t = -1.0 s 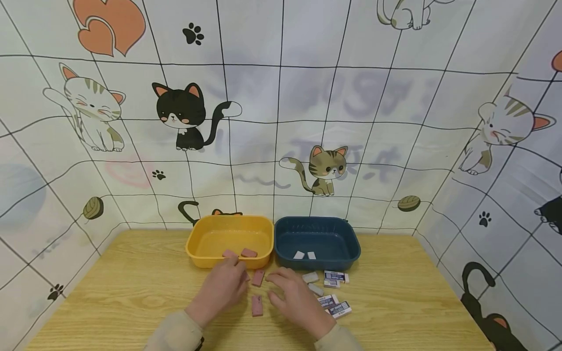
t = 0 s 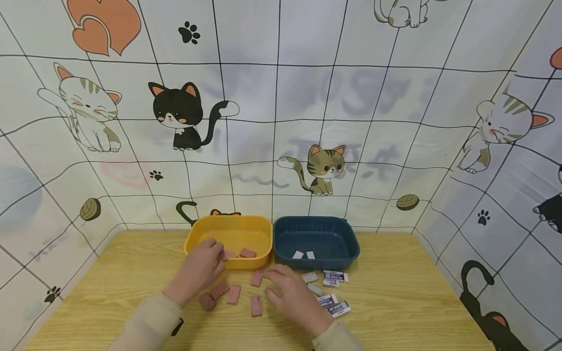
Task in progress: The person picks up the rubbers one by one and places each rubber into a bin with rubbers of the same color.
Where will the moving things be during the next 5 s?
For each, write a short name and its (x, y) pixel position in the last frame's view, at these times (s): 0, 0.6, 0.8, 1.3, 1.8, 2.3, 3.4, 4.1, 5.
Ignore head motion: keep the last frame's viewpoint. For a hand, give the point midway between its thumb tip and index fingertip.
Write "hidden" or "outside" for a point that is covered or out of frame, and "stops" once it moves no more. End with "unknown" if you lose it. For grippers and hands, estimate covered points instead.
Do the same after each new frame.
pink rubber: (224, 256) (215, 247) (214, 247) (214, 250) (214, 251) (213, 252) hidden hidden (211, 252)
left hand: (224, 260) (216, 249) (216, 247) (216, 249) (216, 252) (216, 250) (239, 250) (250, 261) (267, 275)
right hand: (266, 282) (266, 283) (265, 283) (261, 286) (260, 287) (261, 287) (275, 282) (287, 279) (307, 280)

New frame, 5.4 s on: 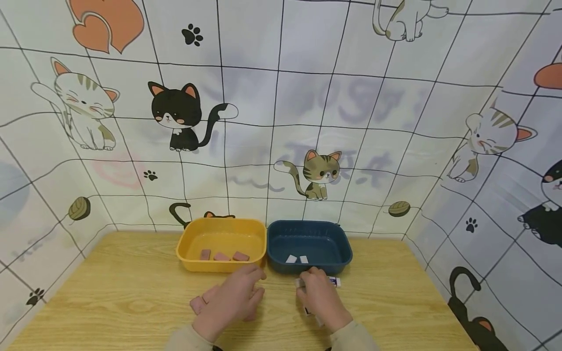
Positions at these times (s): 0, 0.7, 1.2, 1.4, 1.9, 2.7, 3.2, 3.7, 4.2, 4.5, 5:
white rubber: (301, 282) (299, 282) (298, 282) (298, 282) (298, 282) (303, 275) (310, 263) (315, 257) (316, 254) (313, 254) (312, 256)
left hand: (268, 285) (275, 294) (277, 296) (277, 295) (278, 296) (283, 295) (290, 292) (299, 291) (302, 296) stops
right hand: (304, 286) (304, 286) (304, 283) (304, 283) (304, 288) (311, 279) (314, 265) (320, 262) (322, 257) stops

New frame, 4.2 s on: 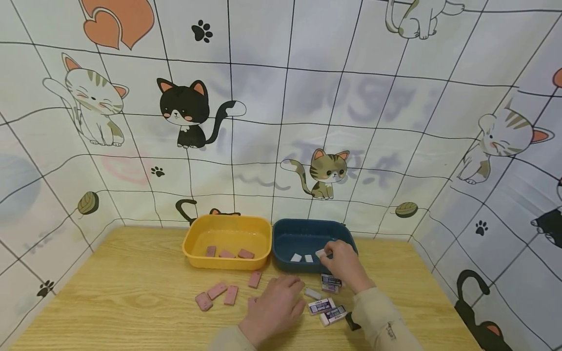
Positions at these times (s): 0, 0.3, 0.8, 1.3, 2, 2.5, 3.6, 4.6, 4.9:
left hand: (308, 296) (308, 296) (308, 296) (304, 295) (287, 288) (276, 284) (266, 283) (262, 285) (258, 286)
right hand: (327, 257) (325, 254) (323, 255) (325, 254) (315, 251) (307, 262) (290, 282) (284, 290) (284, 290)

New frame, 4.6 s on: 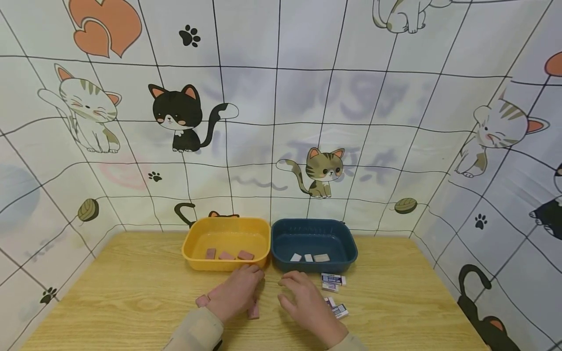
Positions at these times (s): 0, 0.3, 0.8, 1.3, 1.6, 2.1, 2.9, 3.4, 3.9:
pink rubber: hidden hidden hidden hidden (237, 268) (224, 261) (205, 249) stops
left hand: (260, 286) (257, 287) (257, 283) (248, 284) (235, 282) (224, 269) (210, 247) (212, 245) (214, 247)
right hand: (282, 290) (282, 290) (282, 290) (281, 290) (278, 291) (272, 288) (266, 286) (263, 288) (260, 289)

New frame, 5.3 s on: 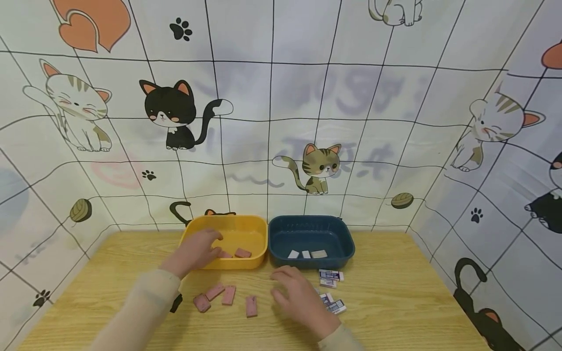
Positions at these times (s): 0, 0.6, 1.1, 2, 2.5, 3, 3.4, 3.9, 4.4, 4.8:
left hand: (225, 246) (236, 255) (247, 263) (263, 273) (271, 277) (279, 286) (283, 290) (287, 296) (290, 301) (293, 307)
right hand: (275, 283) (289, 281) (295, 280) (302, 279) (303, 282) (306, 286) (308, 289) (312, 292) (316, 291) (318, 289)

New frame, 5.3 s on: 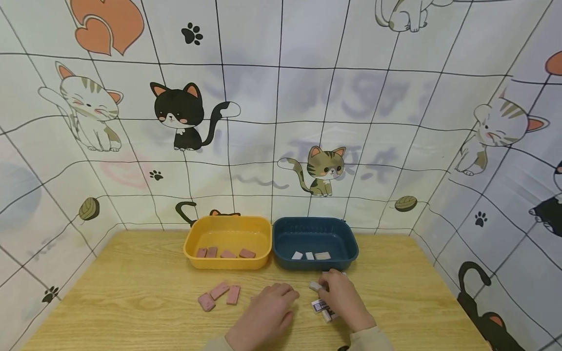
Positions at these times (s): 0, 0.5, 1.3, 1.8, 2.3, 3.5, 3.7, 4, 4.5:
white rubber: (315, 286) (316, 278) (328, 260) (334, 249) stops
left hand: (300, 307) (303, 305) (309, 298) (311, 295) (315, 296) (316, 297) (316, 297) (314, 296) (306, 292)
right hand: (323, 289) (324, 283) (335, 264) (342, 255) (340, 252) stops

